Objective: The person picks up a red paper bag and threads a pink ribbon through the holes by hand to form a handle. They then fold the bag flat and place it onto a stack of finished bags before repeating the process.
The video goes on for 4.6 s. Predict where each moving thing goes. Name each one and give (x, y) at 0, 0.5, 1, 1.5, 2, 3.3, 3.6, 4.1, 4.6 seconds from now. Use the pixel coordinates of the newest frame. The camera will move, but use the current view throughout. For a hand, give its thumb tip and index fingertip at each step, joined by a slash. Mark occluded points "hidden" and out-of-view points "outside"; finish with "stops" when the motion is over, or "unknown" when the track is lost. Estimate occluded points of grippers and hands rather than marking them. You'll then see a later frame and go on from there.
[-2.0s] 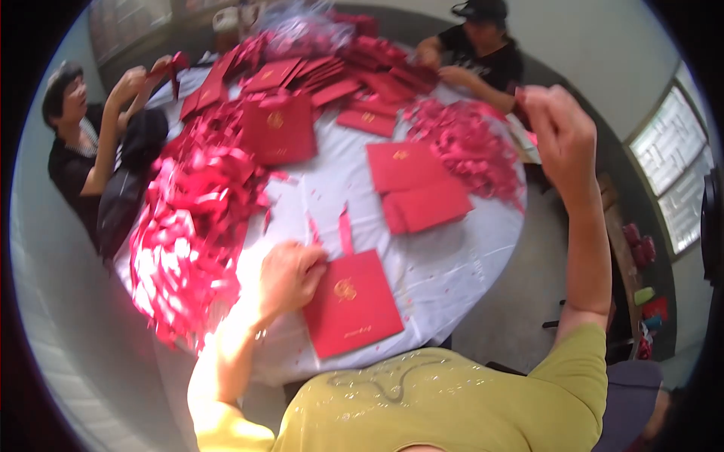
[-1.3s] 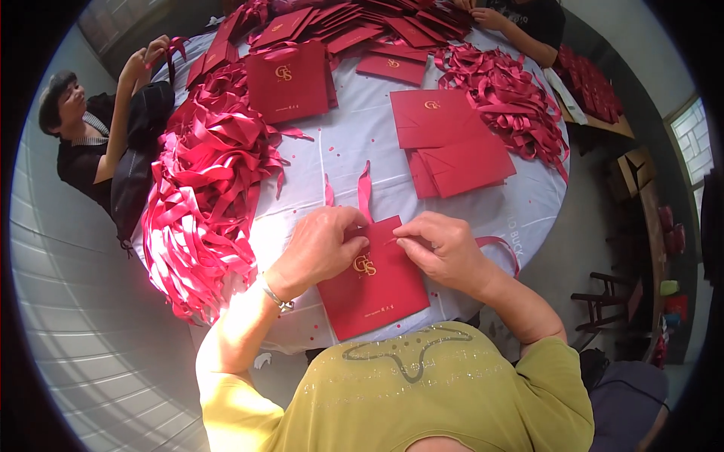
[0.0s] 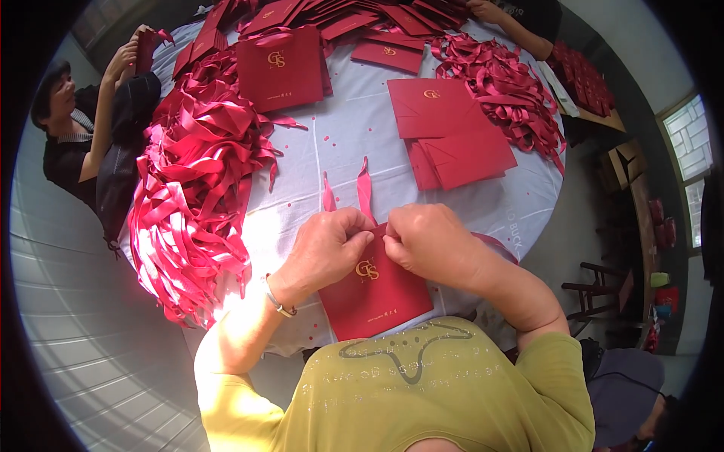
pink satin ribbon: (489, 242) (469, 242) (449, 242) (433, 261) (419, 253) (429, 245) (395, 251) (390, 226) (408, 244)
left hand: (367, 235)/(367, 231) (374, 242)/(366, 234) (388, 258)/(375, 249) (385, 253)/(372, 243) (382, 251)/(378, 242) (381, 239)/(377, 228) (369, 240)/(374, 229) (363, 242)/(365, 233) (347, 248)/(357, 241)
right hand: (389, 237)/(400, 235) (389, 230)/(390, 222) (384, 242)/(372, 238) (380, 166)/(375, 162) (371, 156)/(368, 153) (489, 248)/(493, 235) (410, 263)/(407, 245) (407, 246)/(406, 237) (412, 236)/(410, 227)

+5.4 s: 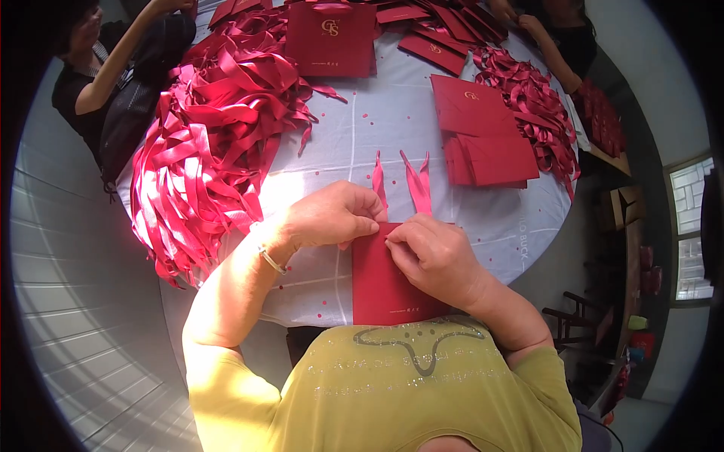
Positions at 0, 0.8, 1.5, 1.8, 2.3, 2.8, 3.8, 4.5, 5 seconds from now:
red paper bag with gold logo: (399, 275) (403, 277) (406, 279) (402, 281) (406, 276) (405, 277) (331, 50) stops
pink satin ribbon: (422, 203) (417, 180) (430, 270) (424, 277) (435, 245) (418, 237) (335, 9) (341, 19) (341, 19)
red paper bag with gold logo: (473, 107) (473, 107) (473, 107) (473, 107) (473, 107) (473, 107) (473, 107) (476, 111) (483, 68)
left hand: (376, 227)/(379, 227) (382, 237)/(381, 228) (373, 250)/(366, 231) (375, 248)/(369, 231) (377, 246)/(367, 228) (374, 245)/(352, 240) (334, 135)/(321, 122) (342, 152)/(332, 132) (333, 143)/(331, 131)
right hand: (394, 244)/(401, 242) (396, 224)/(401, 222) (378, 235)/(371, 230) (375, 223)/(368, 207) (402, 154)/(417, 148) (438, 236)/(456, 225) (358, 20)/(362, 18) (470, 96)/(468, 81) (470, 84)/(473, 71)

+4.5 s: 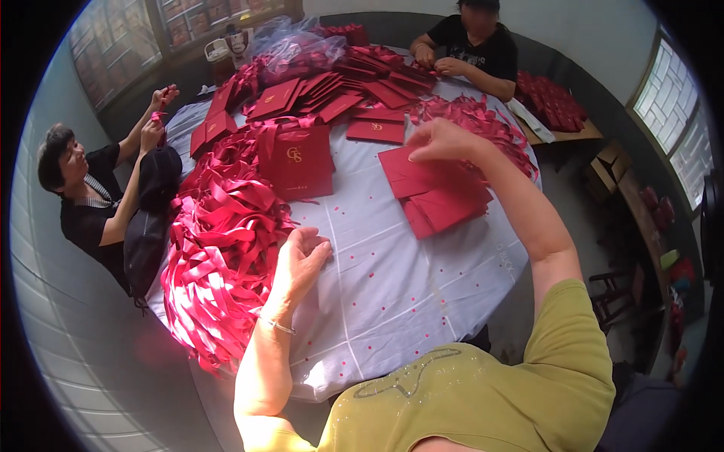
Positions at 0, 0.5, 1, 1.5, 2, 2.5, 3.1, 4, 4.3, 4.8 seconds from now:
red paper bag with gold logo: (421, 171) (405, 140) (369, 303) (377, 316) (386, 318) (386, 330) (385, 325) (389, 331) (386, 330) (394, 330)
pink satin ribbon: hidden hidden hidden hidden hidden (515, 97) (460, 287) (470, 277) (451, 294) (437, 297)
left hand: (327, 243)/(316, 230) (318, 239)/(314, 230) (347, 269)/(347, 258) (364, 277)/(353, 269) (372, 277)/(364, 273) (377, 295)/(370, 286) (375, 289)/(381, 287) (379, 293)/(384, 290) (381, 292)/(382, 289) (389, 301)/(377, 293)
right hand: (413, 160)/(409, 146) (403, 154)/(402, 142) (370, 321)/(364, 312) (398, 223)/(397, 215) (427, 143)/(442, 140) (516, 100)/(513, 102) (408, 279)/(406, 272) (397, 296)/(399, 293) (391, 282)/(393, 277) (387, 289)/(377, 290)

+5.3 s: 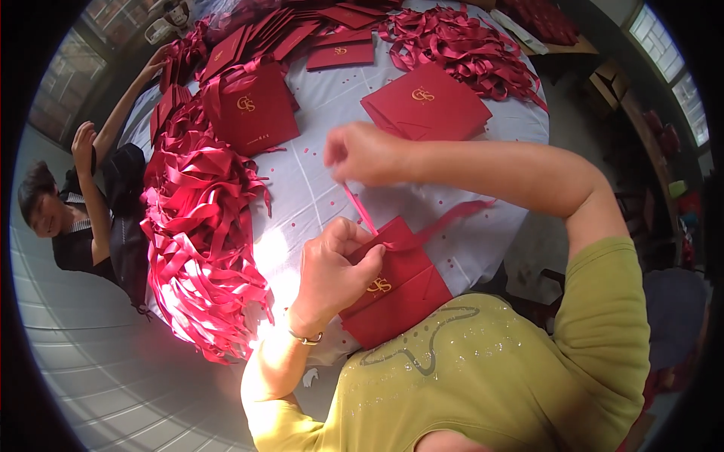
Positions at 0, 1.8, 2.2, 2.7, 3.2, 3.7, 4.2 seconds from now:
red paper bag with gold logo: (389, 286) (389, 284) (389, 279) (396, 281) (398, 274) stops
pink satin ribbon: (421, 236) (411, 247) (398, 217) (368, 216) (370, 213) (362, 210) (365, 210)
left hand: (378, 249)/(361, 244) (377, 239)/(372, 234) (372, 235)/(367, 228) (355, 248)/(359, 236) (351, 252)/(361, 244) (355, 249)/(361, 247) (356, 248)/(364, 247)
right hand: (337, 191)/(332, 175) (451, 258)/(427, 258) (436, 204)/(430, 200) (390, 234)/(395, 223) (394, 217)/(394, 210) (380, 253)/(379, 244) (375, 254)/(372, 248)

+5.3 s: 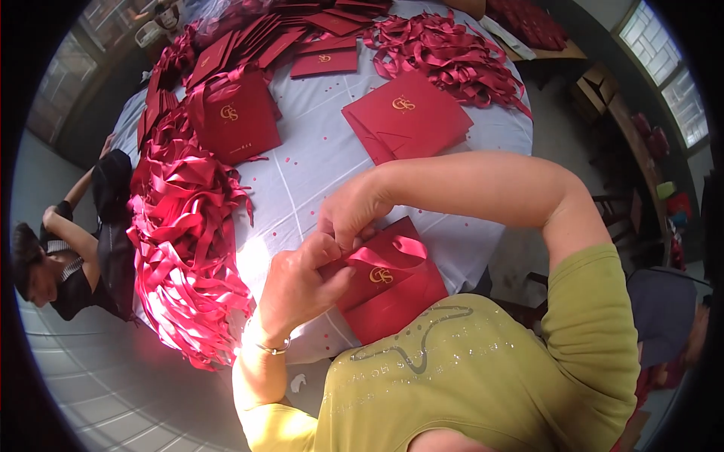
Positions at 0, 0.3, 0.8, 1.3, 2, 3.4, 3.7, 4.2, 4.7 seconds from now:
pink satin ribbon: (387, 258) (389, 259) (394, 268) (386, 269) (376, 253) stops
left hand: (346, 269)/(332, 255) (347, 271)/(337, 256) (349, 276)/(350, 266) (348, 274)/(336, 258) (352, 267)/(342, 261) (358, 264)/(348, 259) stops
right hand: (347, 257)/(339, 259) (347, 259)/(336, 259) (342, 262)/(326, 254) (339, 236)/(327, 222) (337, 187)/(333, 185) (328, 172)/(335, 164) (327, 202)/(337, 190) (322, 198)/(334, 193) (329, 185)/(348, 181)

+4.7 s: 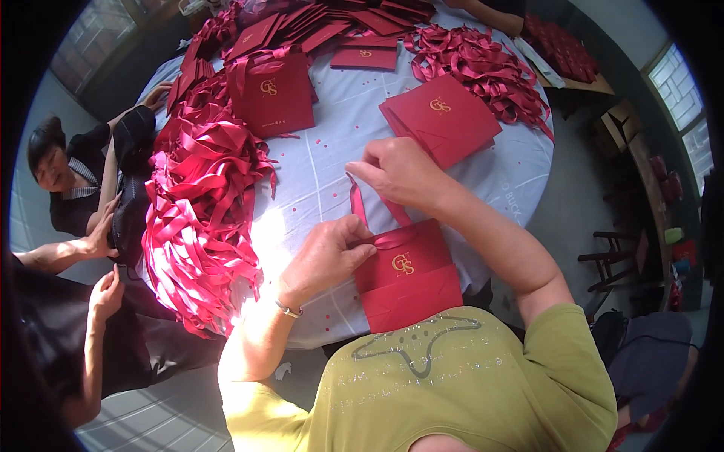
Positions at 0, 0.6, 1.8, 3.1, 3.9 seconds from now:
red paper bag with gold logo: (406, 277) (406, 280) (407, 279) (407, 226) (360, 248)
pink satin ribbon: (390, 238) (394, 238) (395, 243) (364, 190) (348, 178)
left hand: (371, 248)/(365, 243) (367, 241)/(367, 238) (367, 246)/(367, 240) (343, 206)/(342, 204) (312, 189)/(311, 187)
right hand: (355, 170)/(373, 170) (416, 220)/(416, 214) (365, 215)/(380, 214) (431, 255)/(422, 230) (372, 293)/(354, 272)

